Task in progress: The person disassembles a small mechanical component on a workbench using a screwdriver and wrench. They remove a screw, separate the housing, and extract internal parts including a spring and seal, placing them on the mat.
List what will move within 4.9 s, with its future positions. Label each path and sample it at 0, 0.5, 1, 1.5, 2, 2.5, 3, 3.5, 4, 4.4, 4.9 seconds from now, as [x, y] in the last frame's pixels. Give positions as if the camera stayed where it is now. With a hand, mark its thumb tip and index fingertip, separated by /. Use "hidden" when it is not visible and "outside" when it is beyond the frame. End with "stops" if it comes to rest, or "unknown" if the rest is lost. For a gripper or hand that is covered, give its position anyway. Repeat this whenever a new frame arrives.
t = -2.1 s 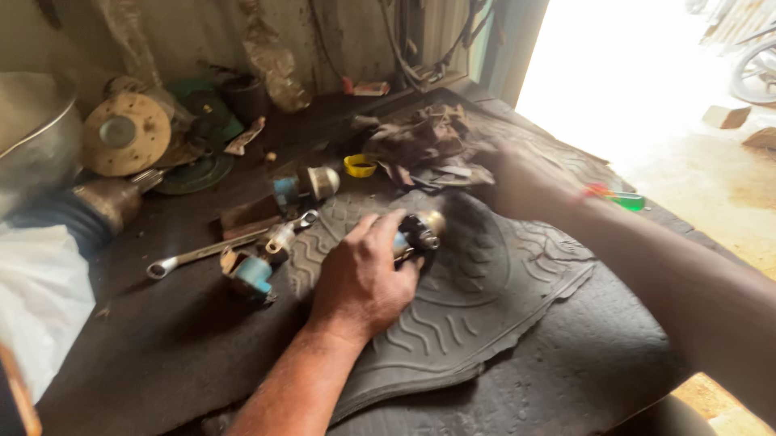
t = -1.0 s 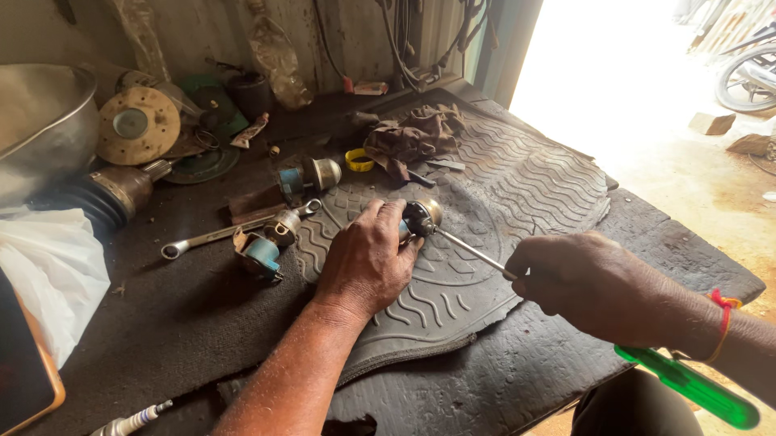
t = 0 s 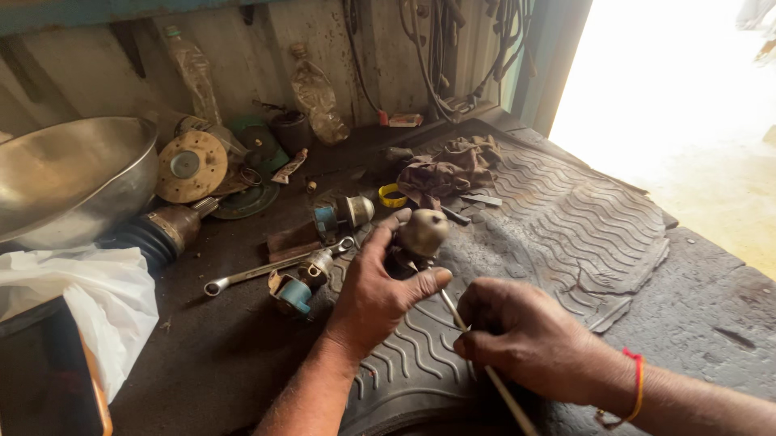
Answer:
brass-domed valve with blue coil: [420, 239] [403, 239] [411, 235] [432, 215] [429, 226] [446, 247] [458, 252] [471, 261] stops
long green-handled screwdriver: [500, 388] [562, 335] [556, 297] [580, 301] [598, 304] [608, 313] [619, 295] [593, 247] [583, 252] [586, 248] [577, 254]
double-ended steel ring wrench: [279, 265] [279, 265] [279, 265] [279, 265] [267, 292] [391, 186] [692, 298] [655, 242] [555, 195] [525, 185] [551, 204]
left hand: [450, 274]/[418, 217] [443, 245]/[408, 231] [451, 242]/[423, 224] [440, 259]/[420, 241] [443, 260]/[425, 246] [488, 256]/[450, 248] [510, 265]/[467, 246] [507, 275]/[478, 252] [503, 280]/[474, 248] [506, 282]/[474, 249] [511, 282]/[475, 252]
right hand: [452, 345]/[462, 331] [475, 304]/[481, 288] [462, 261]/[467, 242] [260, 284]/[245, 276] [257, 281]/[262, 278] [409, 197]/[372, 153] [614, 307]/[601, 307] [584, 251]/[577, 253] [497, 213]/[535, 218] [489, 218]/[513, 207] [507, 224]/[499, 222]

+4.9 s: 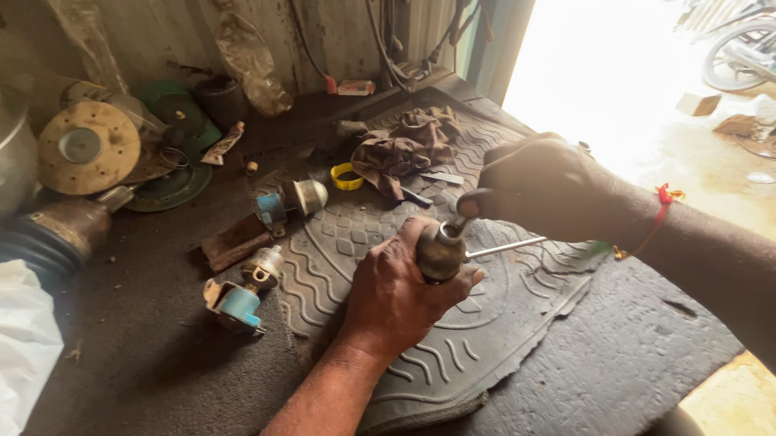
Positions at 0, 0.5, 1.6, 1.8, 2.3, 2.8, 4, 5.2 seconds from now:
brass-domed valve with blue coil: [440, 252] [434, 240] [434, 246] [437, 247] [439, 255] [439, 256] [423, 225] [423, 223]
long green-handled screwdriver: [543, 240] [556, 234] [570, 249] [582, 252] [586, 252] [590, 254] [546, 232] [558, 249]
double-ended steel ring wrench: [519, 188] [544, 248] [459, 155] [515, 171] [576, 262] [578, 270] [576, 183] [666, 245]
left hand: [479, 274]/[441, 241] [474, 256]/[430, 231] [464, 251]/[429, 239] [478, 260]/[436, 235] [482, 266]/[439, 241] [485, 265]/[442, 241] [458, 223]/[428, 220] [458, 218]/[425, 214]
right hand: [474, 209]/[465, 207] [625, 348]/[585, 265] [449, 119]/[454, 111] [543, 157]/[535, 153] [617, 294]/[632, 285] [610, 310]/[631, 295] [534, 171]/[541, 166] [573, 257]/[598, 250]

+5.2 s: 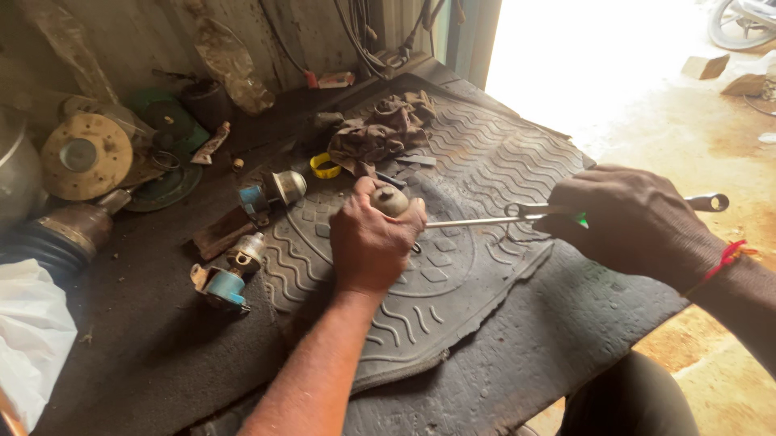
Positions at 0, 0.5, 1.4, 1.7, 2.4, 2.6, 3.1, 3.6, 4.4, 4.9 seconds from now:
brass-domed valve with blue coil: [389, 205] [397, 214] [399, 210] [399, 209] [406, 216] [408, 220] [411, 220] [410, 218] [406, 206] [404, 203]
long green-handled screwdriver: [515, 219] [517, 197] [496, 193] [460, 209] [488, 224] [513, 225] [528, 225] [527, 227] [454, 221] [466, 220]
double-ended steel ring wrench: [616, 207] [588, 189] [453, 148] [470, 164] [497, 183] [498, 191] [500, 195] [507, 213] [454, 156] [434, 156]
left hand: [421, 198]/[392, 196] [432, 206]/[394, 200] [426, 208]/[393, 194] [420, 205]/[394, 197] [430, 208]/[403, 204] [431, 210]/[406, 205] [435, 212]/[410, 205] [432, 208]/[409, 203] [429, 204]/[403, 192] [428, 203]/[401, 193]
right hand: [536, 227]/[560, 218] [523, 199]/[528, 199] [408, 177]/[447, 174] [422, 192]/[438, 186] [450, 191]/[479, 186] [455, 195]/[488, 193] [461, 199]/[497, 207] [467, 207]/[513, 232] [423, 174]/[439, 169] [407, 184]/[415, 170]

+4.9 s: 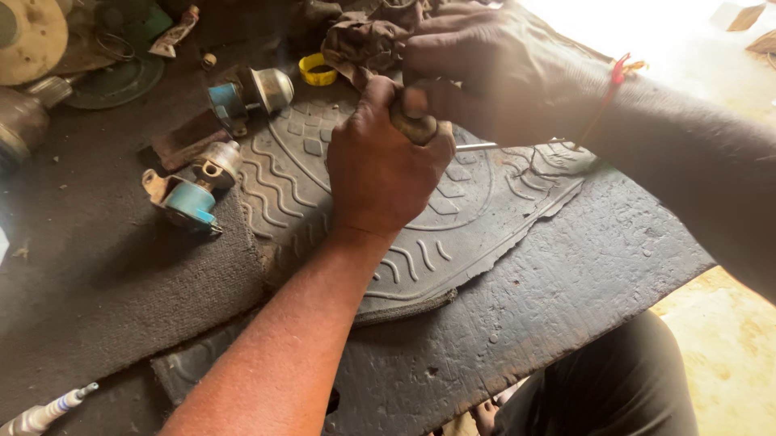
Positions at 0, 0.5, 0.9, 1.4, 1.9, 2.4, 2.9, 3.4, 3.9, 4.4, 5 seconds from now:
brass-domed valve with blue coil: [415, 122] [419, 136] [414, 142] [415, 144] [405, 143] [388, 132] [339, 160] [346, 156] [354, 148] [361, 156] [360, 162]
long green-handled screwdriver: [497, 145] [576, 148] [574, 157] [511, 174] [572, 172] [525, 163] [541, 124] [476, 109] [476, 109] [476, 109] [472, 127]
double-ended steel ring wrench: [467, 55] [470, 48] [506, 54] [530, 76] [553, 13] [531, 98] stops
left hand: [444, 125]/[412, 109] [448, 129]/[413, 111] [445, 132]/[415, 124] [449, 135]/[421, 121] [446, 147]/[412, 128] [424, 97]/[400, 117] [336, 82]/[339, 119] [329, 78]/[350, 117] [325, 78]/[351, 99] [341, 78]/[364, 121] [385, 187]/[368, 145]
right hand: [419, 100]/[430, 83] [451, 103]/[464, 77] [446, 111]/[469, 82] [444, 121]/[492, 120] [496, 45]/[531, 49] [500, 172]/[504, 177] [511, 128]/[523, 133] [369, 136]/[389, 156] [380, 177]/[392, 156] [384, 191]/[410, 193] [455, 159]/[444, 138]

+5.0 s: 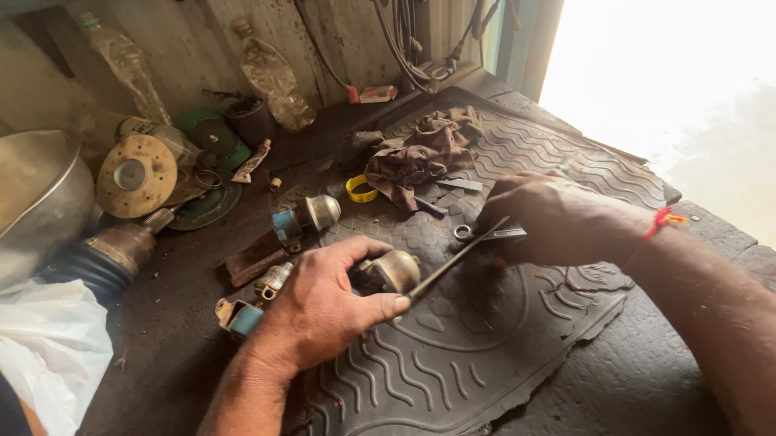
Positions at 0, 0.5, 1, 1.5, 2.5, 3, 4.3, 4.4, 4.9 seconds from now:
brass-domed valve with blue coil: [383, 276] [384, 276] [381, 281] [376, 267] [400, 261] [396, 284] [403, 272] stops
long green-handled screwdriver: [497, 226] [524, 203] [545, 185] [531, 188] [508, 246] stops
left hand: [406, 304]/[393, 255] [408, 305]/[387, 252] [381, 317]/[360, 262] [403, 254]/[364, 224] [399, 222]/[403, 214] [390, 219]/[390, 226] [398, 252]/[375, 176] [401, 248]/[365, 168] [400, 253]/[364, 166]
right hand: [485, 256]/[474, 233] [528, 204]/[537, 216] [551, 198]/[549, 194] [533, 192]/[526, 190] [482, 224]/[479, 220] [500, 187]/[497, 184] [456, 182]/[447, 178] [443, 200]/[433, 195] [415, 258]/[398, 243]

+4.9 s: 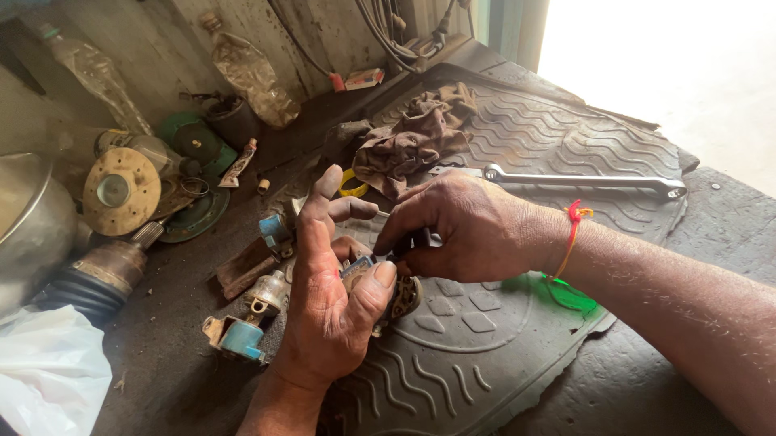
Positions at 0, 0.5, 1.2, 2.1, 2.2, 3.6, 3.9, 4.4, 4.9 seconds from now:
brass-domed valve with blue coil: [388, 294] [385, 289] [380, 288] [380, 290] [380, 289] [374, 290] [358, 275] [302, 222] [293, 220]
long green-handled screwdriver: [503, 268] [503, 268] [503, 268] [503, 268] [503, 268] [485, 252] [476, 247] [487, 287] [496, 288]
left hand: [382, 271]/[334, 172] [375, 268]/[330, 170] [350, 253]/[324, 180] [351, 255]/[345, 190] [357, 257]/[345, 187] [375, 266]/[325, 213] [356, 261]/[338, 214] [273, 222]/[283, 212] [264, 220]/[276, 214]
right hand: [403, 271]/[383, 255] [398, 209]/[391, 218] [428, 185]/[421, 192] [407, 227]/[401, 218] [395, 245]/[391, 232] [443, 259]/[445, 230] [438, 234]/[447, 222] [451, 275]/[458, 271] [463, 275]/[472, 277]

